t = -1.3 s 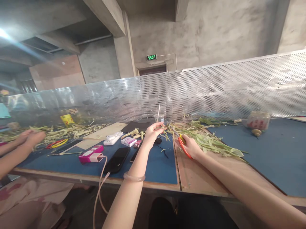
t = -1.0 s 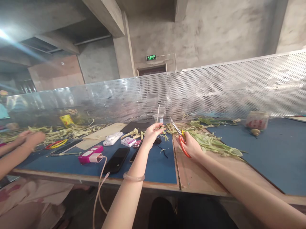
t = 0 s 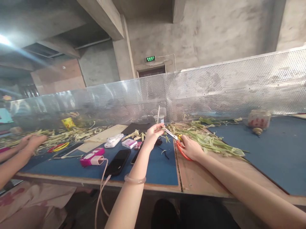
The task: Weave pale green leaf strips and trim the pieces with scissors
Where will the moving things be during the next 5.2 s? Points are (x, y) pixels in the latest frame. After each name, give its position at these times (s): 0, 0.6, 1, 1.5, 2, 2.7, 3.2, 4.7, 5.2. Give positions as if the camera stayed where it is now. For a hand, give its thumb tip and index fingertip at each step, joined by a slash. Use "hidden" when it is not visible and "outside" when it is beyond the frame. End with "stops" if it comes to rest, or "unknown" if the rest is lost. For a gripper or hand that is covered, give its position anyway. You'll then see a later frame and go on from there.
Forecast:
scissors with red and yellow handles: (178, 140) (178, 140) (178, 140) (177, 140) (177, 140) (177, 140) (177, 140) (151, 153) (184, 133)
right hand: (177, 143)/(180, 142) (177, 144)/(181, 144) (177, 143)/(181, 144) (177, 143)/(182, 144) (177, 143)/(181, 143) (177, 143)/(180, 143) (177, 142)/(181, 144) (151, 161)/(153, 150) (183, 137)/(187, 134)

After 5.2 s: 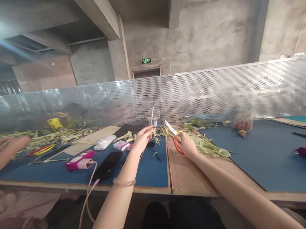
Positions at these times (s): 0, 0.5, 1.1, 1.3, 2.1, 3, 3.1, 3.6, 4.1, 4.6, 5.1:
scissors with red and yellow handles: (176, 135) (172, 139) (171, 141) stops
right hand: (175, 139)/(179, 137) (171, 143)/(174, 140) (170, 144)/(175, 144) (169, 145)/(173, 144) stops

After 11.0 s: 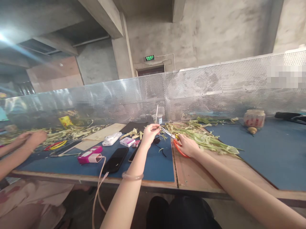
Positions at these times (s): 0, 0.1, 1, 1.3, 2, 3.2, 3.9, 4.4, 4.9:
scissors with red and yellow handles: (175, 138) (175, 138) (175, 139) (175, 139) (174, 139) hidden (189, 130) (188, 138) (186, 141)
small woven pale green leaf piece: (160, 132) (160, 132) (160, 132) (161, 132) (161, 132) (161, 132) (160, 145) stops
left hand: (161, 129)/(160, 126) (161, 129)/(160, 126) (161, 130)/(161, 127) (161, 130)/(160, 126) (161, 130)/(160, 126) (161, 131)/(160, 127) (163, 145)/(165, 143) (164, 145)/(164, 146) (165, 146)/(164, 146)

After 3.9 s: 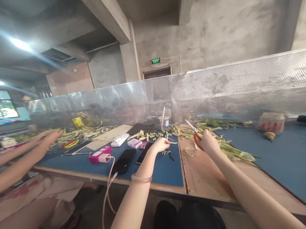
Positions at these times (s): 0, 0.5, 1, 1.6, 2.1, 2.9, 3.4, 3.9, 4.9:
scissors with red and yellow handles: (197, 133) (196, 142) (195, 144) (196, 129) (188, 134) (182, 140) (182, 142) (182, 142) (184, 144)
small woven pale green leaf piece: (167, 148) (169, 149) (169, 149) (165, 136) (164, 135) (161, 133) (161, 135) (163, 136) (164, 137)
left hand: (170, 147)/(172, 146) (172, 148)/(172, 149) (172, 148)/(172, 149) (167, 134)/(167, 132) (165, 132)/(165, 126) (160, 130)/(162, 124) (163, 133)/(167, 128) (165, 136)/(169, 132) (167, 137)/(171, 134)
right hand: (199, 139)/(201, 137) (198, 140)/(202, 139) (195, 145)/(200, 147) (196, 133)/(201, 128) (186, 135)/(187, 137) (182, 143)/(183, 146) (181, 146)/(183, 146) (182, 147)/(182, 146) (184, 147)/(185, 148)

